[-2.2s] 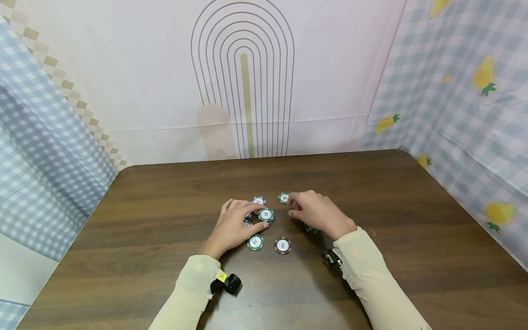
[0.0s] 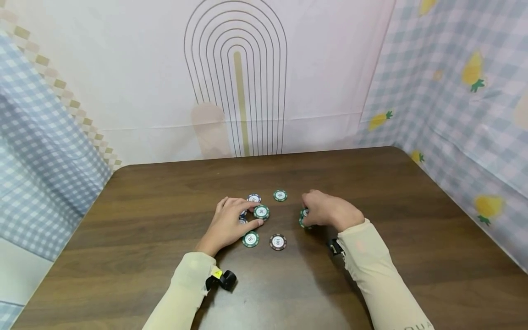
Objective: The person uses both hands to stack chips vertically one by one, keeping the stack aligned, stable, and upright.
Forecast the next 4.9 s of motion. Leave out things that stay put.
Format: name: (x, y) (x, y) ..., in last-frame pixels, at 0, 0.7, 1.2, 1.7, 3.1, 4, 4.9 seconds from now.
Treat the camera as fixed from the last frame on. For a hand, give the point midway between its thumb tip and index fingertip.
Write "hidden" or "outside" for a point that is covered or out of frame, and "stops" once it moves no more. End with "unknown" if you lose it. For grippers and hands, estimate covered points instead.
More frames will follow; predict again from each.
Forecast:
green poker chip: (304, 214) (298, 209) (291, 205) (285, 202) (268, 207) (268, 211) (262, 210)
right hand: (310, 217) (299, 211) (289, 207) (283, 203) (268, 207) (268, 213) (265, 213)

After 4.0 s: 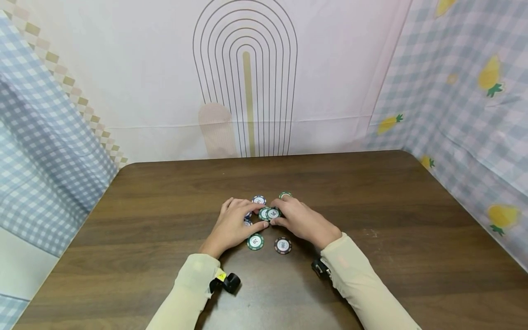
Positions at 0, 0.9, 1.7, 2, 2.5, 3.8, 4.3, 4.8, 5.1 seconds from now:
right hand: (273, 215) (270, 215) (267, 213) (267, 214) (268, 215) (311, 227) (312, 227) (310, 221) (305, 219)

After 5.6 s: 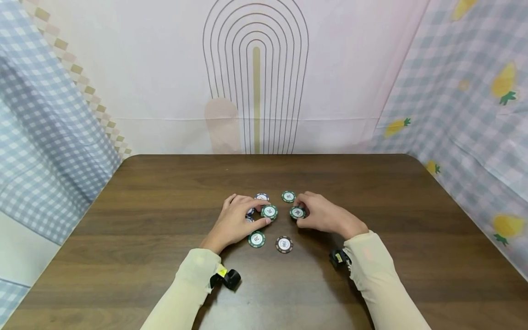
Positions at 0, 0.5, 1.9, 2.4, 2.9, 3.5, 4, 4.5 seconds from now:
green poker chip: (298, 213) (291, 211) (276, 208) (273, 211) stops
right hand: (299, 215) (292, 213) (277, 211) (273, 212) stops

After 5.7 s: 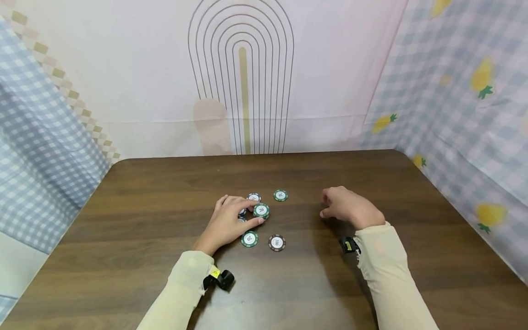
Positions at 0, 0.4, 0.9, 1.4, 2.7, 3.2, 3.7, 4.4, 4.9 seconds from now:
right hand: (323, 210) (341, 219) (341, 217) (335, 208) (282, 195) (280, 193) (281, 197) (282, 201) (277, 201)

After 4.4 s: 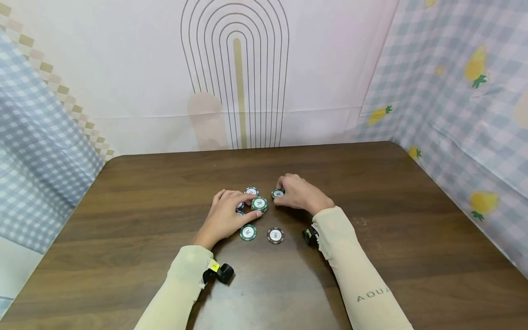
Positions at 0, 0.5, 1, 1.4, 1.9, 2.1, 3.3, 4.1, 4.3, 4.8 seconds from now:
green poker chip: (278, 193) (275, 194) (267, 196) (263, 199) (262, 201) stops
left hand: (260, 205) (260, 205) (260, 205) (260, 205) (260, 204) (260, 205) (259, 206) (255, 203) (253, 201) (250, 195)
right hand: (280, 195) (275, 195) (266, 198) (263, 201) (262, 202) (264, 202) (261, 204) stops

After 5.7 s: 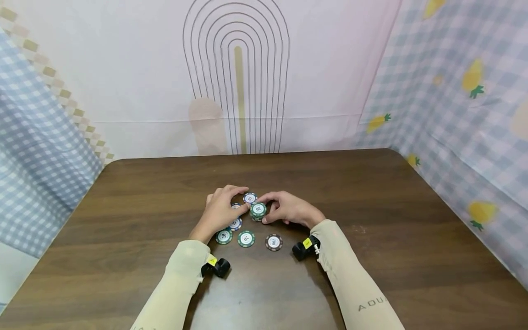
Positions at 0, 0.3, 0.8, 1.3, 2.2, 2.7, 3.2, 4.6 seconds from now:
blue and white poker chip: (250, 198) (250, 198) (250, 199) (249, 198) (252, 201) (256, 208) stops
left hand: (251, 196) (253, 196) (253, 199) (253, 198) (255, 202) (260, 209) (259, 209) (243, 195)

